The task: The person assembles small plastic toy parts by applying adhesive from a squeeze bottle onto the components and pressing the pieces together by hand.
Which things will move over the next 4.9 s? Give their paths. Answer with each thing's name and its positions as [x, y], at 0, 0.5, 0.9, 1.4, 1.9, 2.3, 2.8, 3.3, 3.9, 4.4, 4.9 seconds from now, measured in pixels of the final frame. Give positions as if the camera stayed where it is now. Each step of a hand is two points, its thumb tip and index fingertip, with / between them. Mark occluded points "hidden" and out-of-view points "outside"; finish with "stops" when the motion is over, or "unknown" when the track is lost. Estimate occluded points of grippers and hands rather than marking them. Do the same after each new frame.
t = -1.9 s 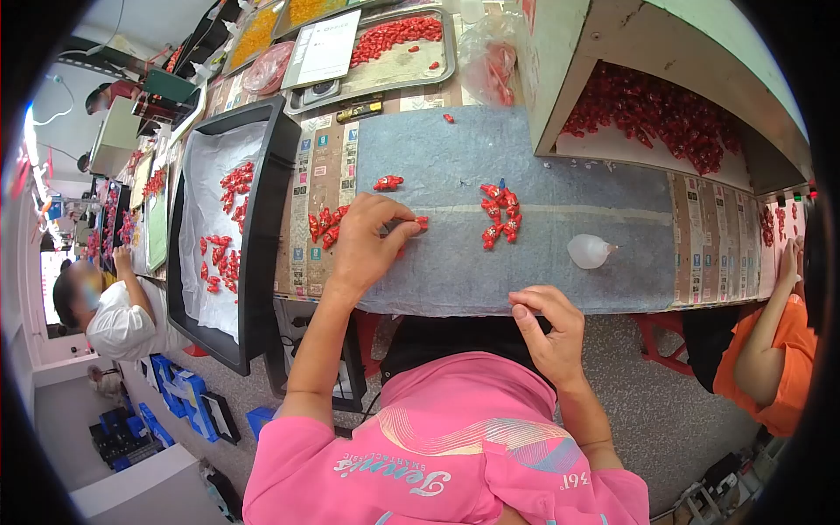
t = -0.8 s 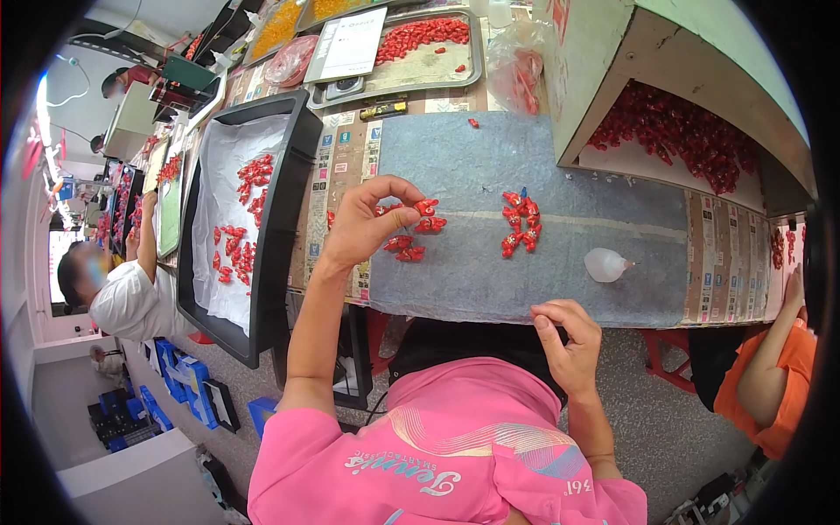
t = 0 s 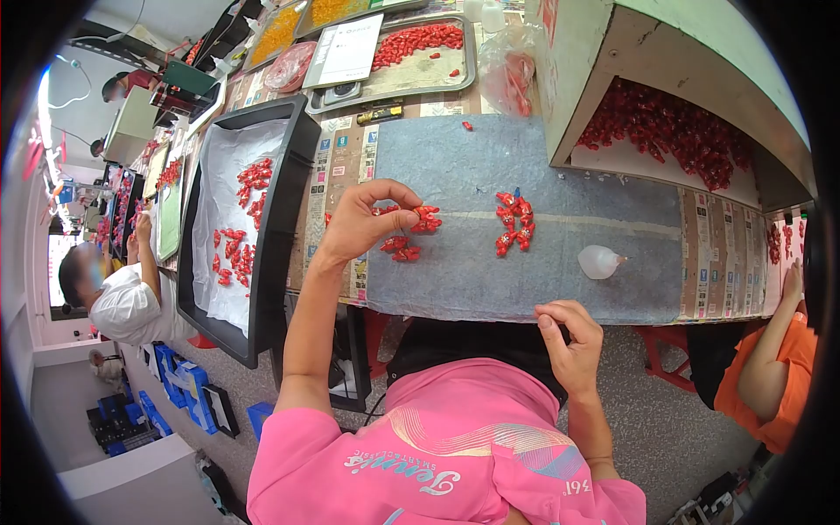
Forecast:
red plastic toy figure with gold markings: [427, 213] [423, 223] [479, 305] [485, 318] [486, 294] [399, 193] stops
red plastic toy body with gold markings: [507, 199] [507, 199] [507, 199] [507, 199] [507, 199] [507, 199] [509, 231] [511, 268] [504, 306] stops
white glue squeeze bottle: [600, 262] [600, 262] [600, 262] [600, 262] [600, 262] [600, 262] [598, 262] [589, 305] [579, 338] [578, 328] [576, 328]
left hand: [417, 220]/[415, 207] [411, 224]/[414, 212] [466, 307]/[474, 295] [476, 319]/[479, 308] [470, 291]/[477, 281] [390, 192]/[393, 181] [500, 208]/[518, 206] [501, 276]/[518, 259] [491, 314]/[511, 295] [490, 316]/[509, 300] unknown

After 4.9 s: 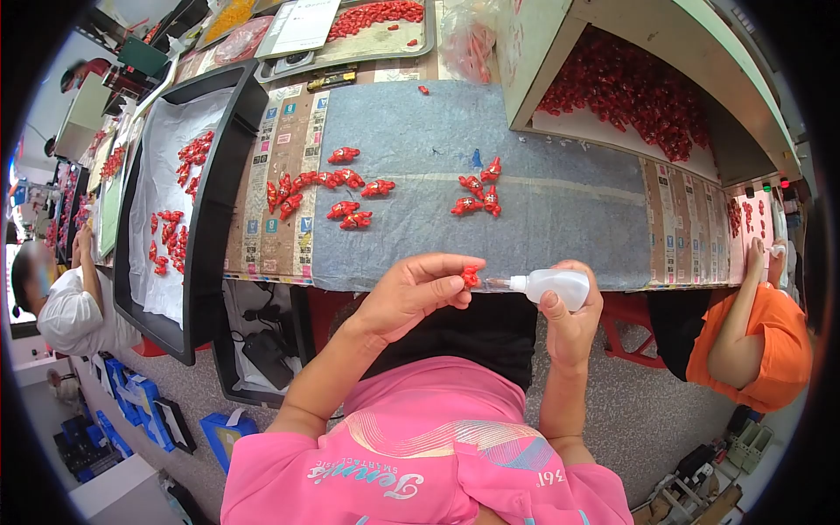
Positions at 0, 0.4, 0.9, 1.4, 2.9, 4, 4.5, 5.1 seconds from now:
white glue squeeze bottle: [554, 288] [553, 289] [555, 292] hidden hidden [546, 296] [548, 294] [544, 245]

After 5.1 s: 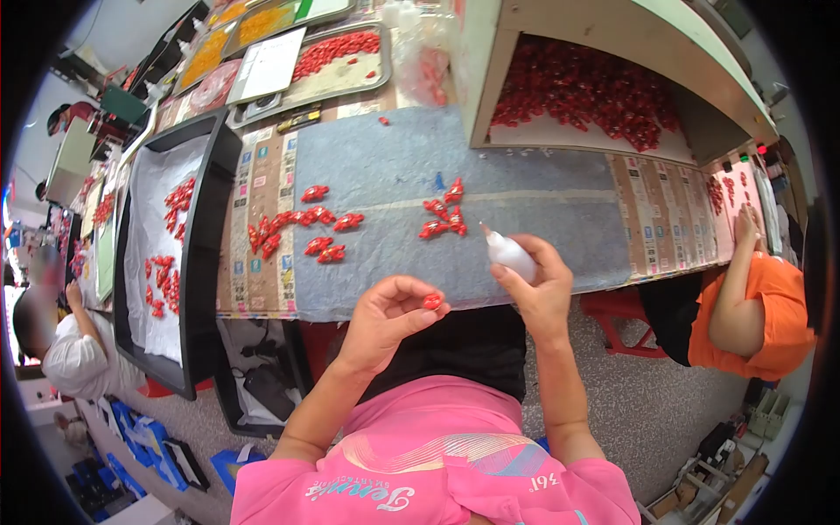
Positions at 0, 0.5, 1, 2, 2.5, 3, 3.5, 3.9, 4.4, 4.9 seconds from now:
red plastic toy body with gold markings: [433, 302] [434, 308] [433, 313] [441, 311] [445, 317] [454, 321] [466, 315] [463, 320] [459, 324] [457, 325]
white glue squeeze bottle: [511, 257] [495, 235] stops
left hand: [432, 316]/[429, 295] [429, 318]/[430, 298] [428, 325]/[424, 306] [439, 324]/[431, 302] [444, 327]/[439, 310] [447, 328]/[448, 317] [453, 325]/[455, 312] [451, 330]/[451, 320] [449, 334]/[447, 326] [448, 336]/[444, 328]
right hand: [494, 268]/[511, 242] [564, 201]/[564, 177] [543, 123]/[537, 113] [471, 318]/[471, 301] [464, 325]/[461, 311] [469, 323]/[467, 311] [477, 317]/[479, 306] [472, 324]/[476, 312] unknown

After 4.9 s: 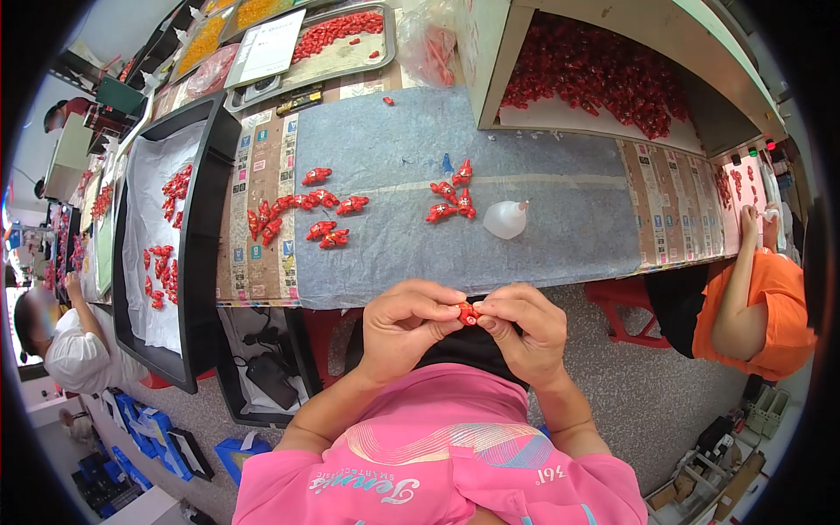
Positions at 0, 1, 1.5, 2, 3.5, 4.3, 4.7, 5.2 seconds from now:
red plastic toy body with gold markings: [467, 314] [465, 315] [466, 317] [466, 318] [463, 320] [455, 313] [450, 314] [455, 306]
small red plastic toy part: [475, 315] [473, 316] [474, 319] [475, 318] [475, 320] [547, 216] stops
left hand: [457, 325]/[453, 317] [456, 328]/[448, 317] [457, 330]/[448, 321] [459, 331]/[455, 317] [453, 328]/[451, 309] [444, 320]/[442, 301] [440, 321]/[436, 301] [445, 313]/[443, 292]
right hand: [479, 320]/[482, 305] [479, 318]/[482, 308] [479, 321]/[483, 311] [481, 319]/[483, 310] [480, 326]/[478, 313] [560, 158]/[559, 149] [530, 110]/[525, 101] [573, 213]/[570, 201]

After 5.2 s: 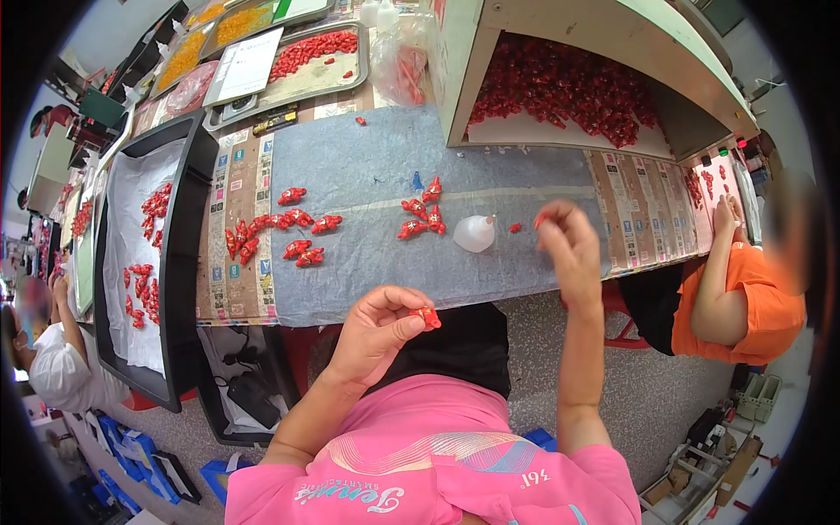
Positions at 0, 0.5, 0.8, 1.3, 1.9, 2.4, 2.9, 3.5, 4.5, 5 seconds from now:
red plastic toy body with gold markings: [428, 318] [441, 323] [445, 326] [444, 331] [444, 337] [444, 338] [447, 339] [444, 330] [441, 329] [426, 318]
small red plastic toy part: [538, 223] [458, 317] [455, 324] [451, 331] [450, 338] [453, 340] [454, 338] [452, 330] [448, 328] [438, 315]
left hand: [419, 325]/[416, 305] [432, 330]/[430, 313] [434, 332]/[432, 316] [432, 336]/[435, 321] [432, 344]/[432, 329] [432, 346]/[433, 331] [436, 346]/[436, 330] [433, 336]/[433, 319] [429, 333]/[431, 319] [414, 329]/[411, 314]
right hand: [540, 223]/[537, 213] [465, 329]/[466, 313] [461, 333]/[461, 321] [458, 338]/[458, 328] [456, 346]/[458, 337] [458, 344]/[458, 329] [458, 344]/[460, 333] [459, 335]/[457, 323] [453, 329]/[453, 319] [461, 319]/[458, 305]

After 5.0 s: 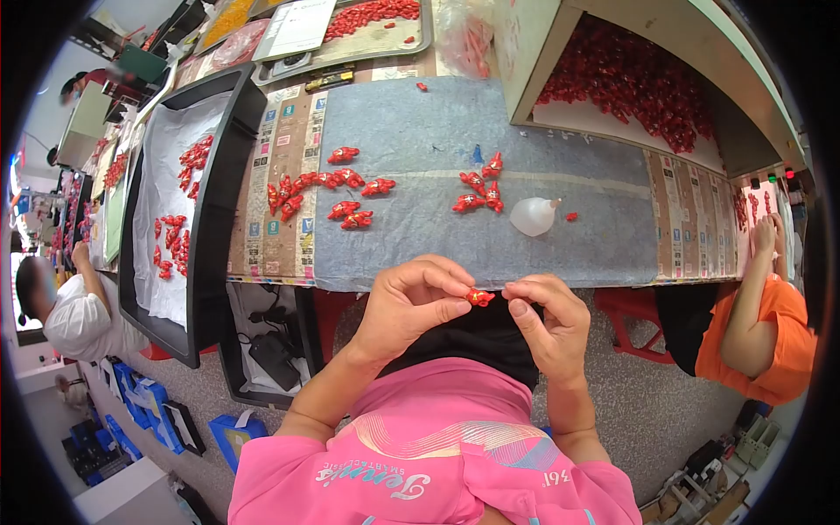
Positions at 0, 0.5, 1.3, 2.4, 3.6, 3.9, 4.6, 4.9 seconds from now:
red plastic toy body with gold markings: [478, 298] [350, 250] [329, 242] stops
white glue squeeze bottle: [533, 217] [533, 217] [533, 217] [531, 306] [557, 297] [556, 299] stops
small red plastic toy part: [490, 297] [360, 249] [340, 238] stops
red plastic toy body with gold markings: [467, 203] [467, 203] [467, 203] [454, 270] [468, 275] stops
left hand: [463, 308]/[463, 291] [348, 260]/[340, 249] [435, 241]/[435, 225] [454, 285]/[458, 254] [465, 286]/[471, 261] [465, 286]/[471, 261] [470, 294]/[461, 271] [471, 295]/[462, 271]
right hand: [512, 304]/[512, 288] [507, 300]/[504, 291] [539, 244]/[565, 205] [510, 331]/[520, 280] [533, 315]/[559, 281] unknown

